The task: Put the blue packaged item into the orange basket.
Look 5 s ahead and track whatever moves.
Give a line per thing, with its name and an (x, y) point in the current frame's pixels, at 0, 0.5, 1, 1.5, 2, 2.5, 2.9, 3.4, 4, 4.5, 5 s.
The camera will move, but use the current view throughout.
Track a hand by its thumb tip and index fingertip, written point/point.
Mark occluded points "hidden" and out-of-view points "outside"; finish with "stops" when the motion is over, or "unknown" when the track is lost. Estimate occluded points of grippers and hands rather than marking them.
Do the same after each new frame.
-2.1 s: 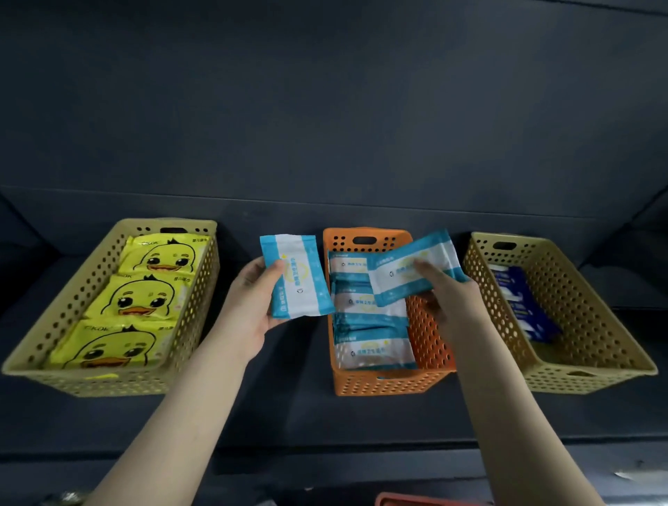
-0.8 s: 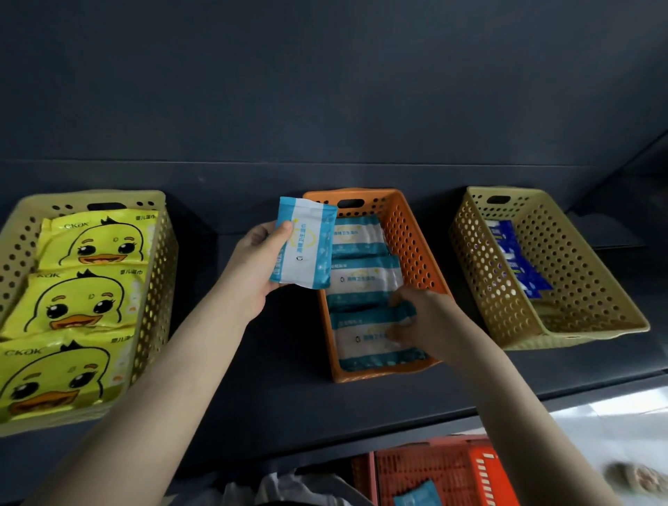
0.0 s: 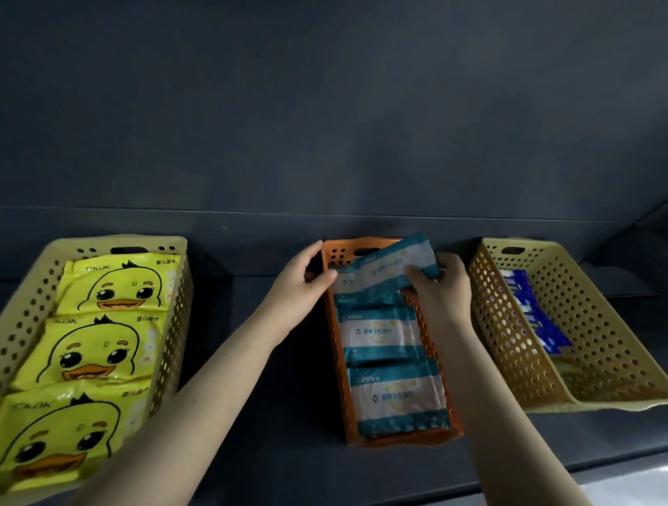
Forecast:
teal and white wipes pack: (384, 271) (359, 276) (365, 277) stops
left hand: (335, 267)/(323, 235) (334, 276)/(322, 244) (330, 285)/(309, 250) outside outside outside outside outside outside outside outside
right hand: (409, 265)/(426, 259) (374, 279)/(382, 266) (386, 271)/(393, 254) outside outside outside outside outside outside outside outside

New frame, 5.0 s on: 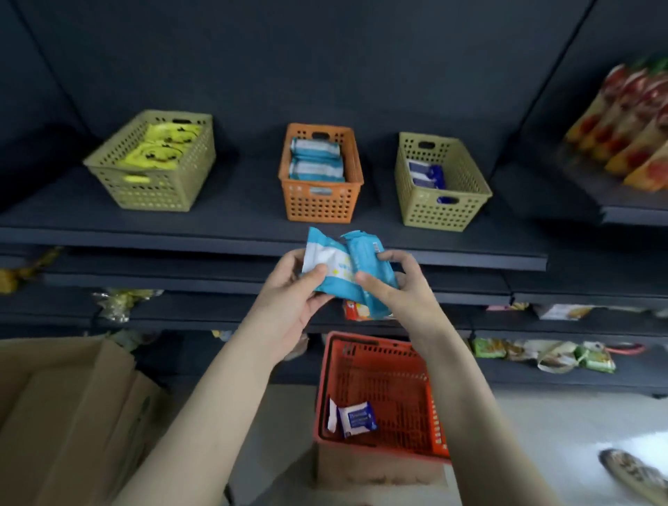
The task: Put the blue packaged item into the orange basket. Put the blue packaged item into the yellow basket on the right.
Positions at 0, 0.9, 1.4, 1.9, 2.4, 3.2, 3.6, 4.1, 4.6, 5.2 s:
teal and white wipes pack: (371, 269) (277, 184) (327, 134) (307, 166) (307, 178) (312, 175) stops
teal and white wipes pack: (331, 265) (173, 178) (249, 135) (265, 134) (268, 137) (333, 119) (313, 146) (313, 147) (319, 143) (319, 143)
left hand: (325, 266)/(328, 254) (159, 175)/(163, 154) (235, 124)/(237, 122) (253, 125)/(254, 123) (250, 119)/(258, 124) (281, 119)/(281, 114) (289, 134)/(289, 129) (289, 136)/(290, 129) (250, 127)/(253, 111) (235, 297)/(248, 283)
right hand: (358, 274)/(375, 258) (281, 187)/(292, 179) (336, 135)/(353, 133) (316, 174)/(319, 160) (318, 181)/(326, 171) (335, 110)/(338, 104) (316, 138)/(316, 129) (318, 140)/(318, 132) (303, 126)/(313, 109) (311, 341)/(323, 323)

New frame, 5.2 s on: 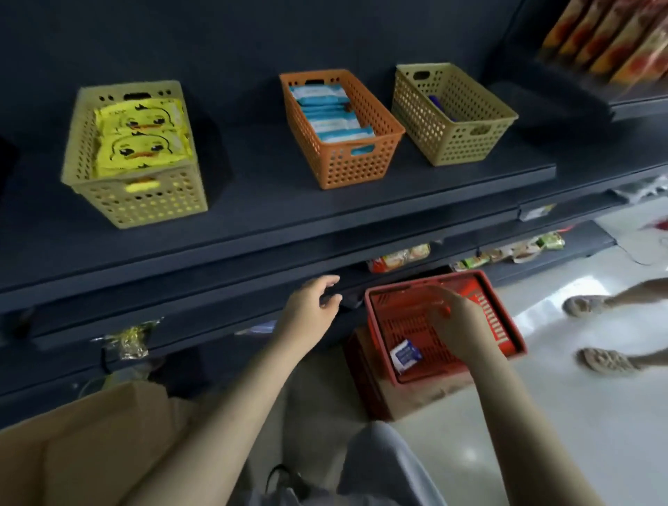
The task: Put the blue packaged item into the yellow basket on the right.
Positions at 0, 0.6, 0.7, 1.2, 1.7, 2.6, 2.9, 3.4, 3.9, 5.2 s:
dark blue alcohol wipes pack: (406, 356) (406, 356) (406, 356) (406, 356) (407, 361) (437, 331) (442, 333) (452, 324) (501, 257) (405, 103)
dark blue alcohol wipes pack: hidden (385, 355) (385, 355) (385, 355) (385, 355) (385, 355) (415, 355) (412, 343) (447, 281) (320, 101)
left hand: (338, 293)/(339, 275) (423, 349)/(417, 344) (424, 345)/(418, 337) (404, 334)/(393, 326) (405, 335)/(394, 325) (408, 327)/(406, 319) (415, 347)/(407, 339) (411, 338)/(407, 338) (439, 268)/(440, 270) (301, 103)/(301, 98)
right hand: (430, 309)/(427, 289) (475, 335)/(470, 331) (461, 335)/(455, 333) (422, 344)/(415, 341) (414, 353)/(411, 349) (443, 328)/(441, 327) (449, 328)/(447, 327) (461, 314)/(457, 314) (510, 257)/(502, 252) (415, 94)/(415, 93)

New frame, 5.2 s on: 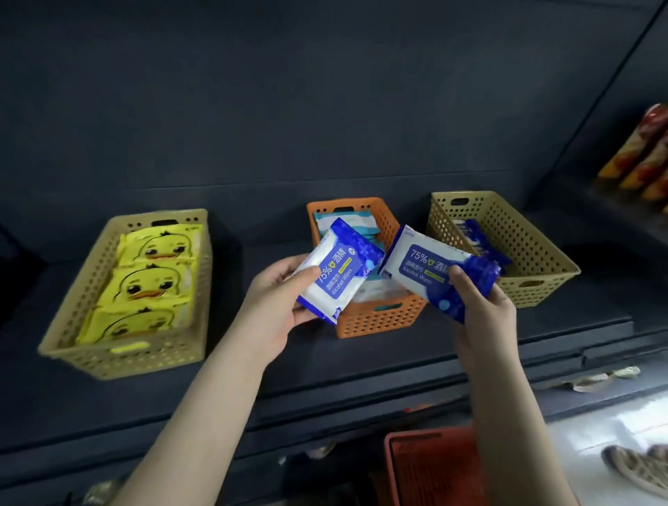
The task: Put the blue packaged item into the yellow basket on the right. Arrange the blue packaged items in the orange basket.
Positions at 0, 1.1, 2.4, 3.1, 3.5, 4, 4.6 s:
dark blue alcohol wipes pack: (438, 272) (462, 223) stops
dark blue alcohol wipes pack: (337, 269) (416, 202) (478, 243) stops
left hand: (315, 269)/(318, 259) (395, 194)/(391, 199) (454, 222)/(441, 210) (396, 189)/(402, 176) (330, 221)/(327, 208) (329, 216)/(327, 201) (322, 210)/(312, 205)
right hand: (451, 267)/(451, 264) (464, 220)/(477, 209) (484, 239)/(492, 233) (472, 212)/(472, 202) (367, 238)/(366, 223) (357, 230)/(363, 216) (348, 257)/(356, 240)

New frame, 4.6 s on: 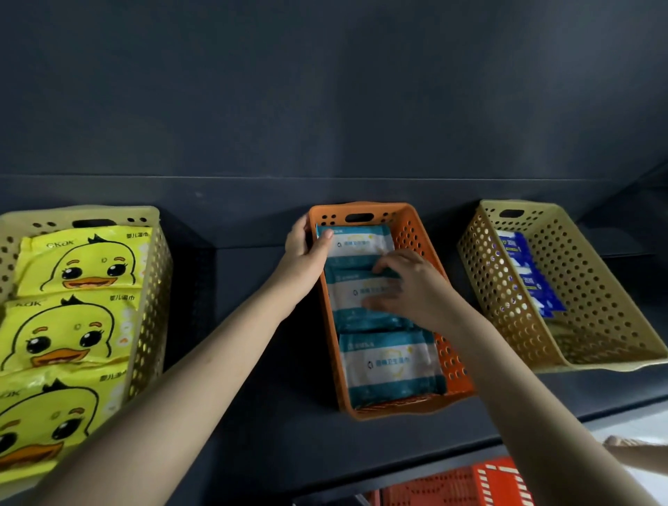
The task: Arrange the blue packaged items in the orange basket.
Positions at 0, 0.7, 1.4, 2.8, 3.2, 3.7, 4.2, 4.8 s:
right hand: (362, 306)/(373, 273) (354, 300)/(350, 260) (351, 291)/(356, 252) (371, 234)/(366, 254) (379, 282)/(380, 295) (384, 280)/(380, 293) (397, 309)/(393, 325) (406, 290)/(404, 307)

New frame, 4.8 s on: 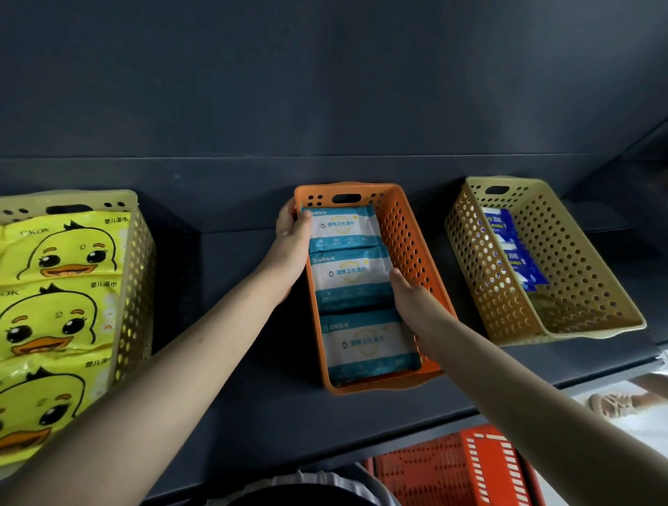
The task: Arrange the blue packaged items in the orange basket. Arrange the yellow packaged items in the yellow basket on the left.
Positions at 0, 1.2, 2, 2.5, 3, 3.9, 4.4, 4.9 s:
left hand: (306, 211)/(302, 198) (305, 210)/(302, 195) (306, 209)/(302, 196) (306, 210)/(302, 198) (313, 206)/(306, 195) outside outside outside
right hand: (393, 268)/(392, 285) (371, 214)/(361, 231) (376, 252)/(371, 265) (371, 271)/(378, 285) (387, 249)/(381, 253) (28, 251)/(87, 227) (16, 291)/(51, 238) outside

